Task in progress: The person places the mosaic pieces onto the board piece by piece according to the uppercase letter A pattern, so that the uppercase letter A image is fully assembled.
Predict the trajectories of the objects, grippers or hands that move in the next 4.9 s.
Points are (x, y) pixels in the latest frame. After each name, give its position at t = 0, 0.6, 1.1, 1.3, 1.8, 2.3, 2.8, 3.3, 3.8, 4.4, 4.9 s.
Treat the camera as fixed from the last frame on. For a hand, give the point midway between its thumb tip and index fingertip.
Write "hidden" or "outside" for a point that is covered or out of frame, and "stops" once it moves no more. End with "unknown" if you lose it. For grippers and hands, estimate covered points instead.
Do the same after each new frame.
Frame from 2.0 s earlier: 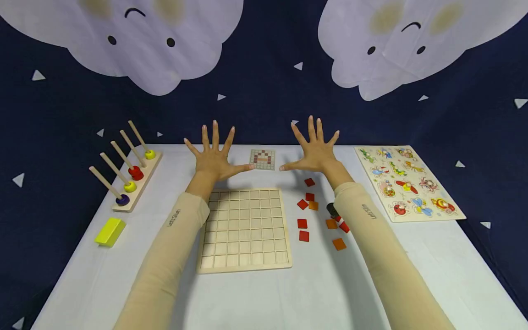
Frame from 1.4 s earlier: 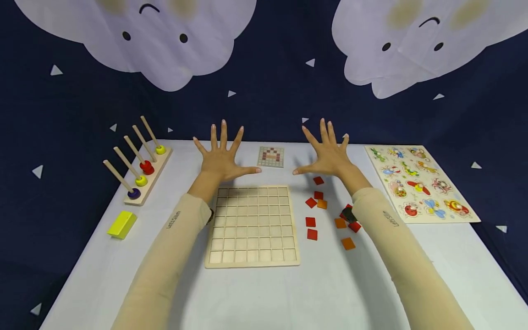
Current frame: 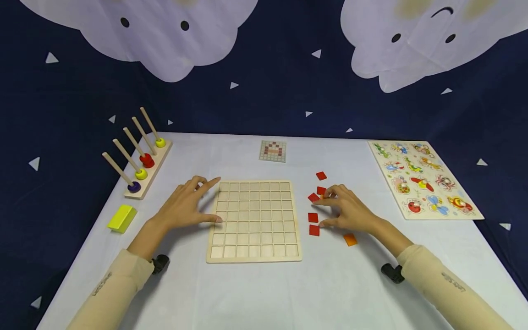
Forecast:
red square mosaic tile: (313, 217) (313, 217) (312, 218) (312, 217) (311, 215) (293, 201) (274, 191) (260, 186) (254, 186) stops
left hand: (222, 199) (215, 206) stops
right hand: (318, 217) (318, 221) (315, 220) (315, 220) (313, 217) (295, 203) (277, 191) (261, 186) (255, 188) (255, 187) (281, 184)

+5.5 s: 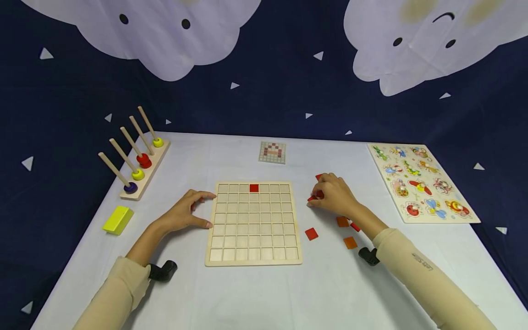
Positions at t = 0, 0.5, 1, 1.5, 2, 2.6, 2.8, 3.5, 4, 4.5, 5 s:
red square mosaic tile: (312, 199) (313, 200) (303, 199) (279, 196) (257, 194) (242, 196) stops
red square mosaic tile: (311, 234) (311, 234) (311, 234) (311, 234) (311, 234) (311, 234) (311, 234) (311, 234) (311, 234) (310, 232) (304, 226)
right hand: (311, 201) (313, 203) (303, 201) (279, 197) (256, 197) (243, 199) (242, 200) (274, 204) (305, 230) (313, 236) (308, 230)

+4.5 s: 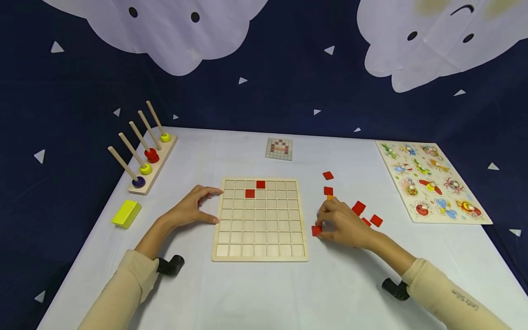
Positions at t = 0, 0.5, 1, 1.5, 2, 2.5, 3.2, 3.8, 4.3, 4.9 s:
red square mosaic tile: (317, 230) (310, 224) (288, 216) (267, 208) (249, 204) (239, 201) stops
right hand: (320, 234) (314, 228) (291, 219) (270, 211) (252, 206) (241, 203) (241, 204) (240, 206) (254, 204) (310, 204)

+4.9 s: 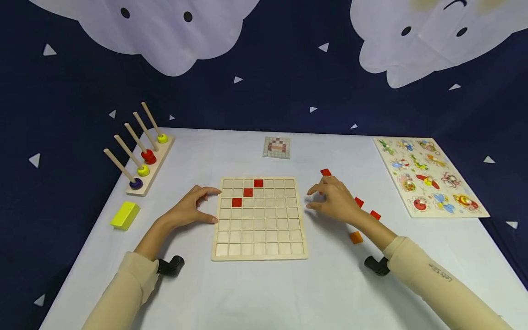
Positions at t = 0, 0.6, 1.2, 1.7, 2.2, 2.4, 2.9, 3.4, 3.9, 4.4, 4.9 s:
red square mosaic tile: (362, 220) (362, 220) (361, 219) (350, 213) (319, 211) (306, 209) (277, 205) (258, 207) (240, 211) (235, 213) (236, 213)
right hand: (308, 202) (357, 214) (366, 223) (356, 217) (323, 214) (310, 213) (280, 208) (260, 209) (245, 214) stops

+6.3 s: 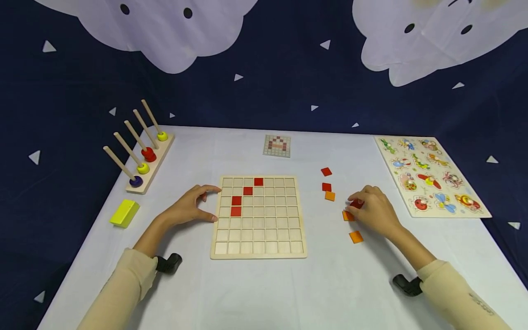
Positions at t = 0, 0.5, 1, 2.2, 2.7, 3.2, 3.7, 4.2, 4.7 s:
red square mosaic tile: (353, 205) (353, 207) (352, 207) (307, 207) (275, 212) (248, 219) (236, 221) stops
right hand: (349, 206) (359, 210) (359, 210) (312, 212) (281, 215) (252, 221) (240, 223) (239, 225) (266, 217)

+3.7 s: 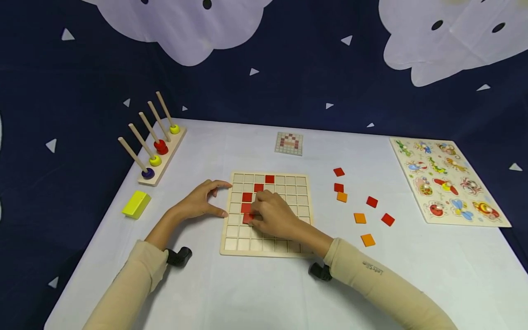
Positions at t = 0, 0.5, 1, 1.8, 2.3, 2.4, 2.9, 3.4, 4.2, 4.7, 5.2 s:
red square mosaic tile: (372, 202) (372, 202) (372, 202) (373, 202) (374, 202) (373, 201) (372, 203) (347, 193) (298, 189) (282, 189) (281, 189)
right hand: (251, 220) (249, 222) (277, 216) (357, 208) (377, 204) (377, 204) (375, 205) (350, 195) (300, 193) (284, 191) (283, 192)

